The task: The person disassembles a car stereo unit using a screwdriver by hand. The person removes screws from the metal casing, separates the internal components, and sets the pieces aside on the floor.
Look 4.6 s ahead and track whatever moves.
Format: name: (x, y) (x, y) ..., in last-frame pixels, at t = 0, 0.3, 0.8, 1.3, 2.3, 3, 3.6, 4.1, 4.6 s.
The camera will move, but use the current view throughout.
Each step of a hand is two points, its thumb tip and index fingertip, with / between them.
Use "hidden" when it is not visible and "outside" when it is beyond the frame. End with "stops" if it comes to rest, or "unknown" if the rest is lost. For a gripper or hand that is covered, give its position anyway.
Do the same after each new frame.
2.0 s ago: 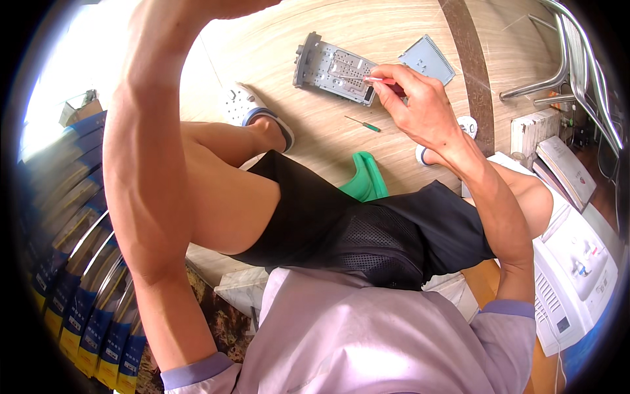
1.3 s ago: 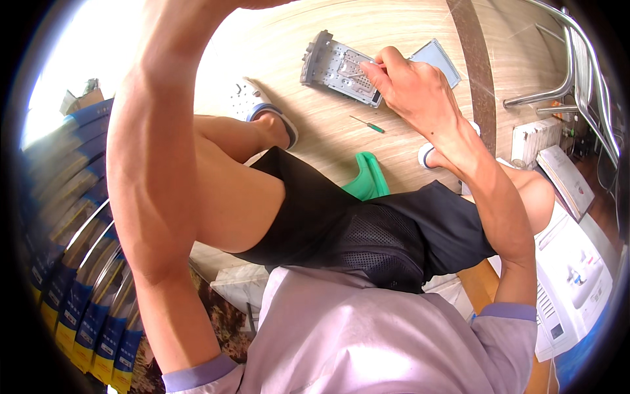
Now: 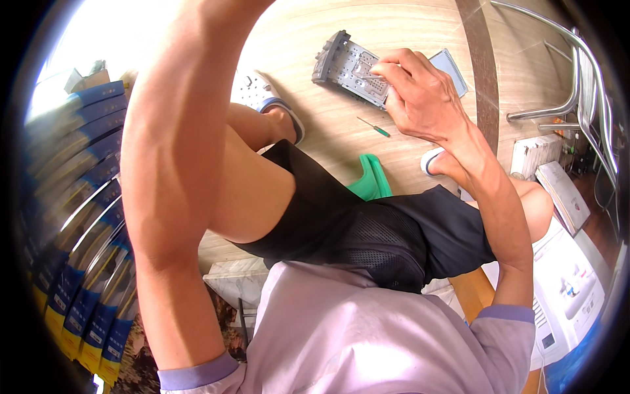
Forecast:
red-handled screwdriver: (377, 76) (378, 79) (383, 79) (387, 79) (385, 78) (388, 77) (396, 74) (388, 75) (363, 75)
right hand: (386, 83)/(380, 68) (379, 83)/(380, 66) (392, 80)/(385, 68) (386, 81)/(388, 66) (387, 82)/(384, 64) (396, 80)/(384, 60) (402, 76)/(393, 52) (394, 71)/(386, 67) (362, 83)/(370, 76)

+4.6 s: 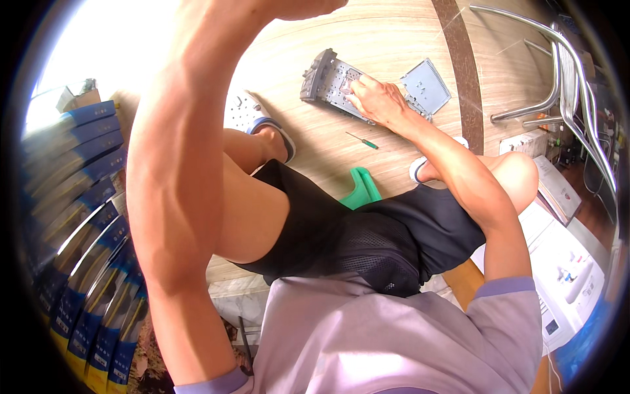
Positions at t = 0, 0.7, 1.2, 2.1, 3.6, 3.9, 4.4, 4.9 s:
red-handled screwdriver: (349, 91) hidden hidden hidden (426, 115) (426, 113) (459, 84) (393, 82)
left hand: outside outside outside outside (325, 7)/outside (332, 6)/outside (369, 12)/outside outside
right hand: (349, 99)/(356, 91) (354, 95)/(358, 94) (353, 96)/(356, 90) (356, 97)/(357, 89) (423, 101)/(423, 104) (424, 98)/(424, 99) (466, 44)/(461, 47) (401, 71)/(404, 64)

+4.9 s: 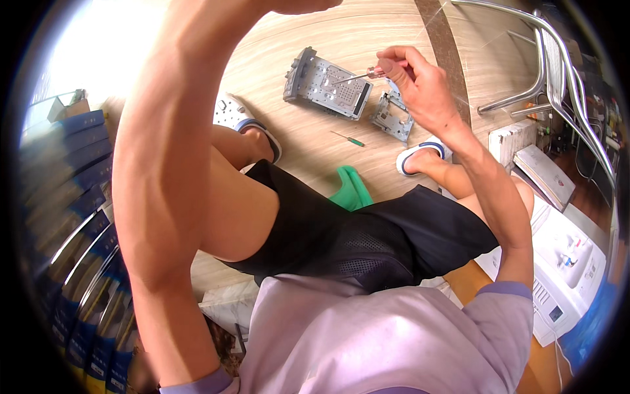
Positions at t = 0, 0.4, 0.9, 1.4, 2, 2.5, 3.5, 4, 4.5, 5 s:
red-handled screwdriver: (372, 74) (360, 75) (360, 78) (355, 72) (342, 70) (341, 72) (347, 74) stops
right hand: (379, 62)/(382, 56) (368, 72)/(371, 66) (365, 80)/(369, 73) (341, 74)/(361, 66) (341, 63)/(348, 59) (343, 72)/(342, 56) (344, 69)/(342, 58) (346, 71)/(339, 60) (346, 61)/(344, 51) (349, 65)/(343, 54)

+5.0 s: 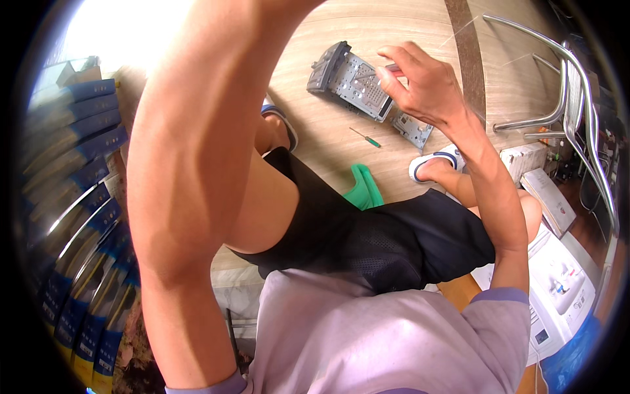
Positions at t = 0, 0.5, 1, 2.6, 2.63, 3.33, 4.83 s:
red-handled screwdriver: (386, 72) (386, 73) (387, 71) hidden hidden (434, 102) (470, 108)
left hand: outside outside outside outside outside outside (343, 100)/(327, 105)
right hand: (388, 68)/(383, 55) (386, 73)/(378, 55) (389, 72)/(381, 48) (361, 82)/(355, 71) (361, 82)/(355, 71) (418, 68)/(417, 68) (447, 56)/(444, 55)

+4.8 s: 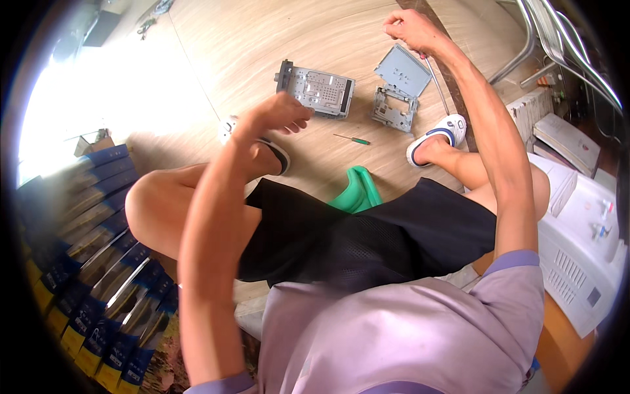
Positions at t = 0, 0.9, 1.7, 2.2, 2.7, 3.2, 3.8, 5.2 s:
red-handled screwdriver: (431, 71) hidden (406, 119) (391, 130) (383, 99) (365, 101) (387, 79) (489, 87)
small perforated metal plate: (326, 94) (324, 85) (395, 82) (383, 95) (375, 64) (351, 67) stops
left hand: (307, 110)/(299, 120) (292, 87)/(321, 79) (302, 92)/(318, 91) (332, 101)/(333, 101) (349, 109)/(343, 107) (356, 117)/(340, 111) (350, 116)/(343, 117) (343, 108)/(337, 119)
right hand: (384, 31)/(385, 32) (324, 102)/(331, 71) (397, 82)/(397, 85) (385, 98)/(385, 100) (383, 65)/(382, 67) (358, 67)/(355, 71) (379, 51)/(379, 52) (463, 12)/(453, 20)

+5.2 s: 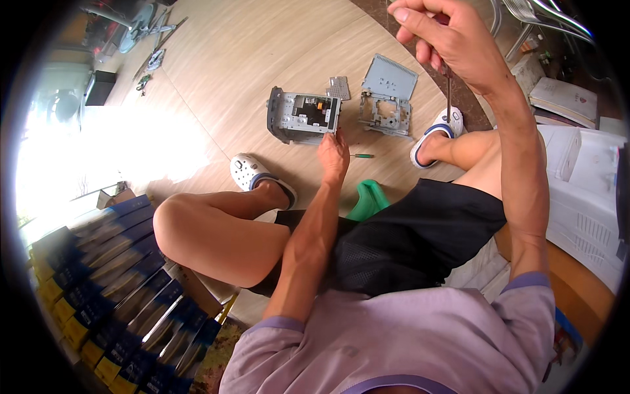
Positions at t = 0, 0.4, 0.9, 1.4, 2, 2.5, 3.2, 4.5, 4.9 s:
red-handled screwdriver: (448, 71) (452, 72) (445, 69) (397, 73) (384, 106) (352, 140) (359, 146) stops
metal car stereo unit: (304, 115) (309, 118) (322, 131) (321, 126) stops
left hand: (339, 128)/(337, 140) (321, 113)/(319, 118) (303, 116)/(312, 118) (300, 112)/(310, 114) (314, 133)/(321, 136) (318, 144)/(331, 146) (320, 141)/(334, 145) (326, 140)/(337, 146) (326, 140)/(338, 148)
right hand: (398, 8)/(396, 19) (404, 1)/(399, 13) (408, 2)/(405, 19) (363, 14)/(376, 38) (374, 104)/(370, 90) (357, 140)/(346, 129) (366, 144)/(357, 136) (362, 148)/(354, 141) (361, 148)/(353, 141)

